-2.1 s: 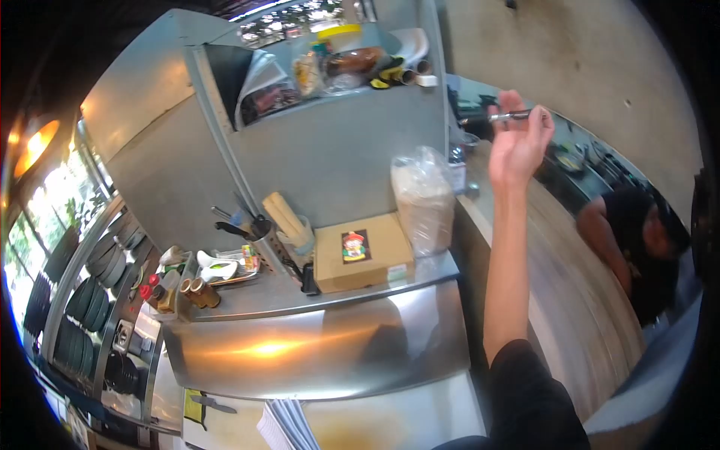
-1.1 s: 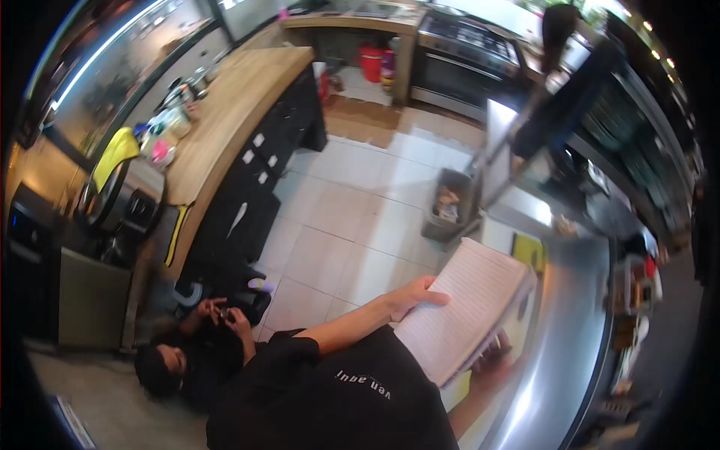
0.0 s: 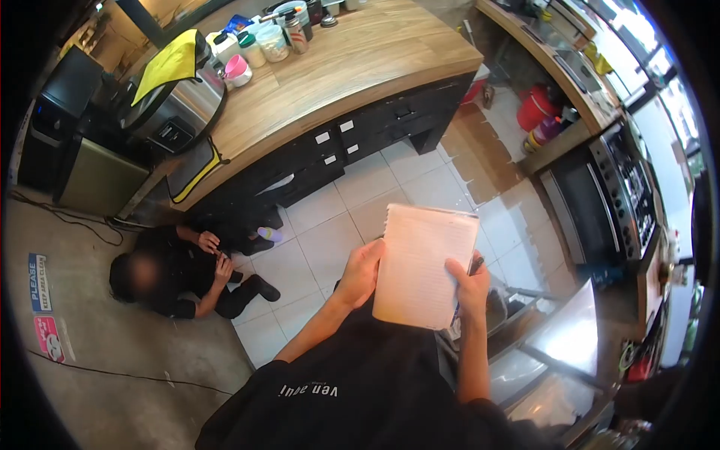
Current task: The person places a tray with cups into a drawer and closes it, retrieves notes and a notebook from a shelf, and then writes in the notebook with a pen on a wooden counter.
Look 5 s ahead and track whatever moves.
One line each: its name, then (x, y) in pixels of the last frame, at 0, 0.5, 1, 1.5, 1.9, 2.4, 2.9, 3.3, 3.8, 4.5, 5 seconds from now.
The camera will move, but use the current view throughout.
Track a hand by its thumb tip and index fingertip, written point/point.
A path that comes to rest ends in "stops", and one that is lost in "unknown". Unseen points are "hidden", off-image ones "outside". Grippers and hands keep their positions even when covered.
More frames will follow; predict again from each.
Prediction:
white spiral notebook: (424, 267) (475, 142) (444, 80) (422, 49) (413, 41) (406, 55) (371, 65) (371, 67) (369, 65) (362, 51) (359, 51)
black and clear pen: (476, 265) (514, 147) (473, 68) (439, 34) (431, 28) (413, 33) (461, 37) (471, 38) (449, 35) (358, 31) (355, 39)
left hand: (389, 242)/(399, 245) (446, 140)/(444, 142) (417, 62)/(416, 65) (421, 61)/(418, 64) (416, 55)/(413, 57) (381, 55)/(384, 58) (351, 67)/(350, 70) (348, 67)/(351, 70) (343, 69)/(345, 72) (354, 57)/(358, 62) (351, 63)/(344, 62)
right hand: (448, 260)/(453, 249) (490, 137)/(499, 135) (455, 65)/(456, 68) (425, 33)/(424, 38) (417, 30)/(416, 32) (406, 39)/(402, 41) (467, 18)/(463, 27) (488, 23)/(478, 28) (463, 30)/(450, 29) (353, 38)/(348, 39) (353, 48)/(348, 50)

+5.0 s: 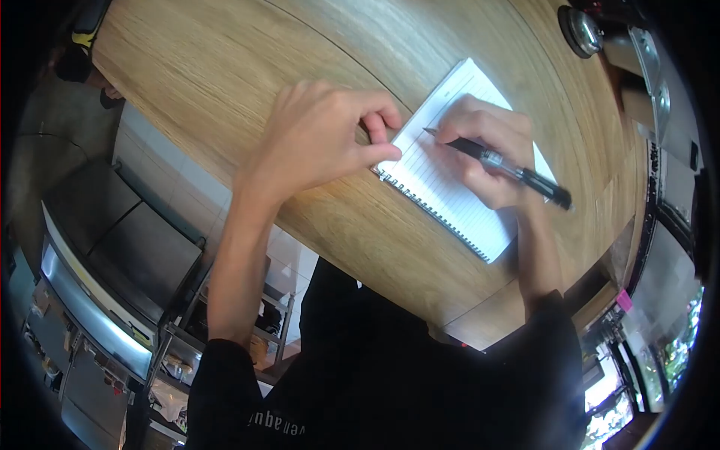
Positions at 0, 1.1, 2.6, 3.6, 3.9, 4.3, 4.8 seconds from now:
black and clear pen: (501, 164) (478, 197) (470, 197) (469, 206) (477, 201) (480, 200) (480, 196)
left hand: (389, 151)/(392, 127) (382, 162)/(389, 154) (386, 171)/(396, 165) stops
right hand: (456, 156)/(445, 139) (429, 191)/(420, 189) (419, 193)/(422, 188) (412, 205)/(420, 188) (428, 188)/(425, 187) stops

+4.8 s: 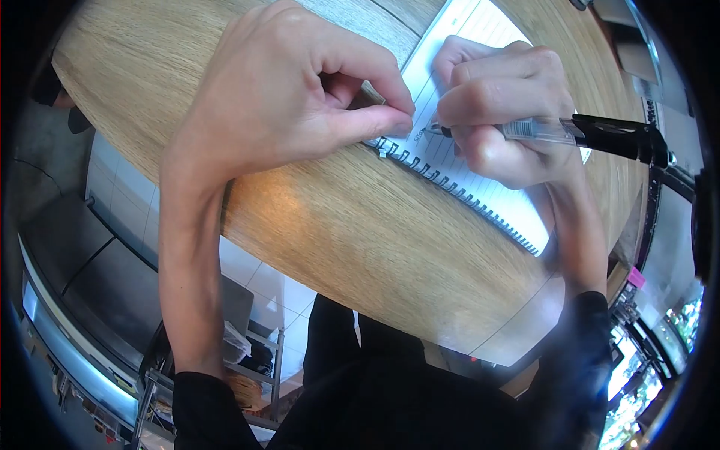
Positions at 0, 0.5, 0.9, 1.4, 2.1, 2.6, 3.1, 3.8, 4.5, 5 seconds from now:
black and clear pen: (548, 132) (556, 83) (548, 165) (553, 144) (551, 144) (550, 158) (552, 149) (552, 150) (554, 145) (555, 142)
left hand: (387, 119)/(401, 104) (380, 114)/(388, 100) (379, 96)/(363, 90) (374, 123)/(338, 116) (384, 125)/(353, 119) (368, 121)/(338, 116) (370, 121)/(339, 116) (382, 124)/(350, 118) (374, 122)/(346, 116) (374, 122)/(346, 116)
right hand: (466, 129)/(456, 129) (503, 104)/(474, 97) (488, 162)/(464, 151) (470, 149)/(466, 146) (466, 150)/(463, 152) (464, 149)/(459, 153) (465, 144)/(461, 147) (470, 143)/(463, 147) (474, 140)/(467, 140) (476, 133)/(466, 134)

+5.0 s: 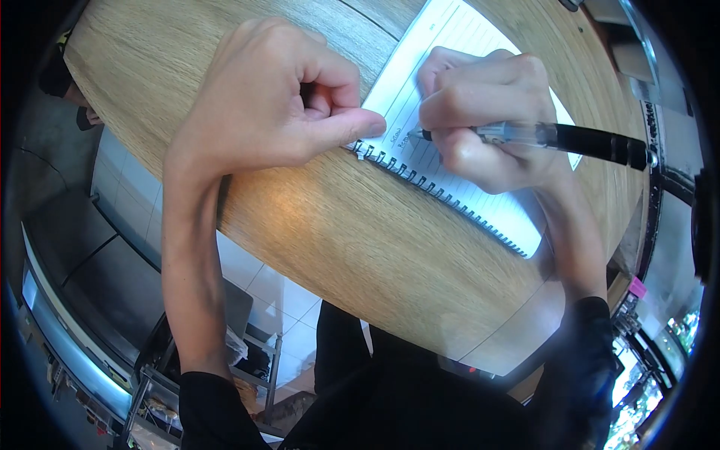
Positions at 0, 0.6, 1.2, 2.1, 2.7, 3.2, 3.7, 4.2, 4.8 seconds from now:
black and clear pen: (532, 134) (557, 82) (519, 155) (539, 134) (560, 129) (581, 100) (542, 143) (525, 142) (525, 150)
left hand: (356, 122)/(329, 116) (355, 124)/(331, 118) (350, 123)/(321, 120) (353, 129)/(316, 120) (381, 134)/(358, 99) (406, 0)/(372, 16) outside outside outside
right hand: (452, 128)/(442, 129) (485, 97)/(465, 87) (462, 155)/(431, 146) (467, 143)/(443, 137) (469, 143)/(462, 117) (489, 62)/(468, 75) (461, 144)/(467, 113) (455, 139)/(444, 137) (454, 142)/(446, 153)

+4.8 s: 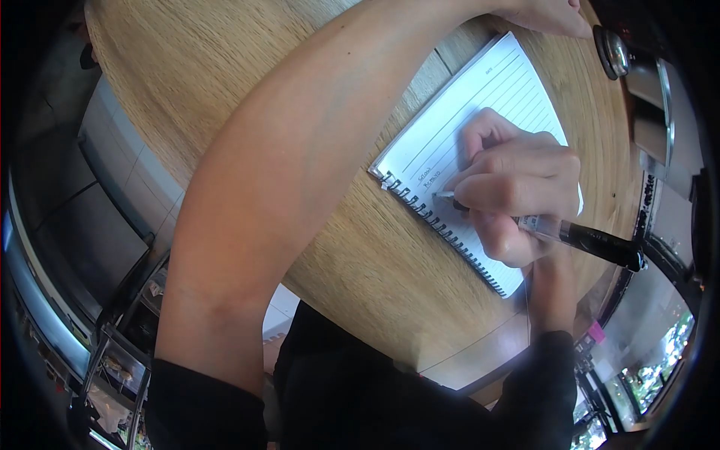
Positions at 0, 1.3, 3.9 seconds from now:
black and clear pen: (540, 227) (539, 233) (574, 193)
left hand: (563, 16)/(541, 24) (566, 28)/(539, 29) (579, 38)/(543, 33)
right hand: (480, 201)/(467, 206) (482, 201)/(466, 205) (566, 188)/(521, 166)

